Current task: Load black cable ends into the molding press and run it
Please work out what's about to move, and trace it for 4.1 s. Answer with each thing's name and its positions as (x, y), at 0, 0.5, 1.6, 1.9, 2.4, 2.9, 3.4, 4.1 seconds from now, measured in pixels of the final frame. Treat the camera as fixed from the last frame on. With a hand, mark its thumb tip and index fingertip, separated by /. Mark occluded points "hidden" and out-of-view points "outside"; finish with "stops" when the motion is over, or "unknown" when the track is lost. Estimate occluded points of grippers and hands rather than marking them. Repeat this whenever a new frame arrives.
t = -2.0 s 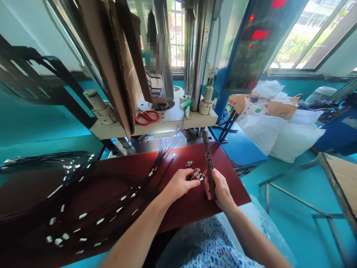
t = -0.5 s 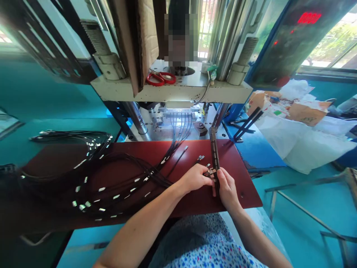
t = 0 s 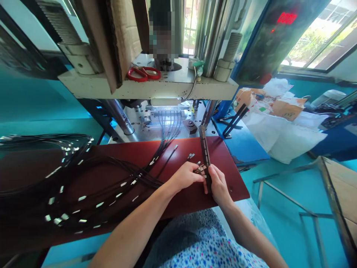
left hand: (205, 179)/(203, 181) (205, 179)/(203, 180) (204, 174)/(202, 176) (200, 167)/(199, 170) (201, 168)/(199, 173) (200, 168)/(198, 172) (197, 159)/(195, 166) (200, 162)/(199, 166)
right hand: (209, 165)/(205, 174) (207, 166)/(203, 173) (207, 168)/(201, 162) (207, 168)/(202, 162) (208, 168)/(205, 158) stops

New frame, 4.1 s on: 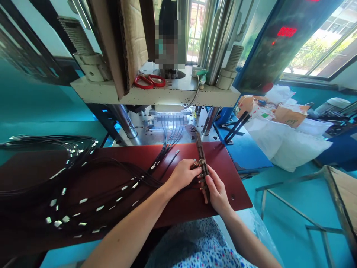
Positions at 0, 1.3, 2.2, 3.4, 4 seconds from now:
slotted metal fixture bar: (202, 166) (199, 168) (197, 168) (193, 171) (192, 176)
left hand: (201, 168)/(200, 172) (197, 165)/(193, 169) (193, 159)/(190, 164) (185, 157)/(181, 161) (179, 162)/(180, 165)
right hand: (207, 176)/(204, 165) (205, 177)/(201, 166) (204, 178)/(200, 166) (201, 178)/(196, 169) (198, 190)/(197, 178)

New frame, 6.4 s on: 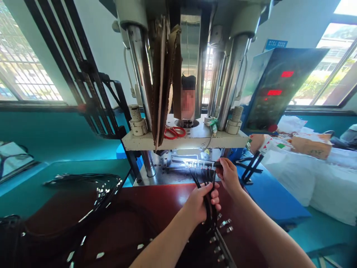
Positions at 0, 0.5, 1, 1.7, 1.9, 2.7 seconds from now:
slotted metal fixture bar: (221, 243) (221, 243) (221, 243) (221, 243) (221, 243) (213, 238)
slotted metal fixture bar: (200, 165) (238, 190) (238, 211) (241, 215) stops
bunch of black cables with molded plugs: (209, 199) (225, 236) (228, 242) (240, 254) (238, 249) (175, 204)
translucent plastic runner: (196, 162) (229, 191) (236, 195) (264, 196) (318, 212) hidden
left hand: (213, 183)/(218, 186) (244, 236)/(249, 247) (251, 241)/(255, 252) (261, 258)/outside (254, 248)/(256, 263) (182, 187)/(188, 188)
right hand: (220, 158)/(218, 161) (267, 190)/(261, 193) (264, 229)/(260, 225) (281, 194)/(278, 199) (326, 226)/(333, 238) outside/(176, 228)

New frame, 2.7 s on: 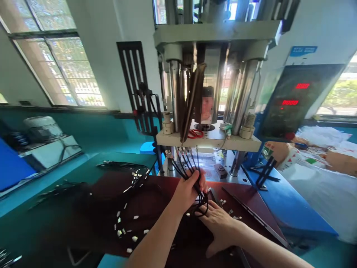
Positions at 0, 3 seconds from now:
slotted metal fixture bar: (223, 222) (219, 214)
bunch of black cables with molded plugs: (195, 182) (126, 162)
left hand: (201, 170)/(205, 174) (133, 157)/(134, 156)
right hand: (209, 252)/(191, 211) (232, 239)/(228, 222)

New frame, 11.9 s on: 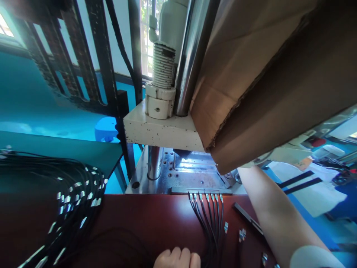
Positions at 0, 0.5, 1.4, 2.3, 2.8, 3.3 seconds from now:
bunch of black cables with metal plugs: hidden (211, 234) (198, 188) (197, 179) stops

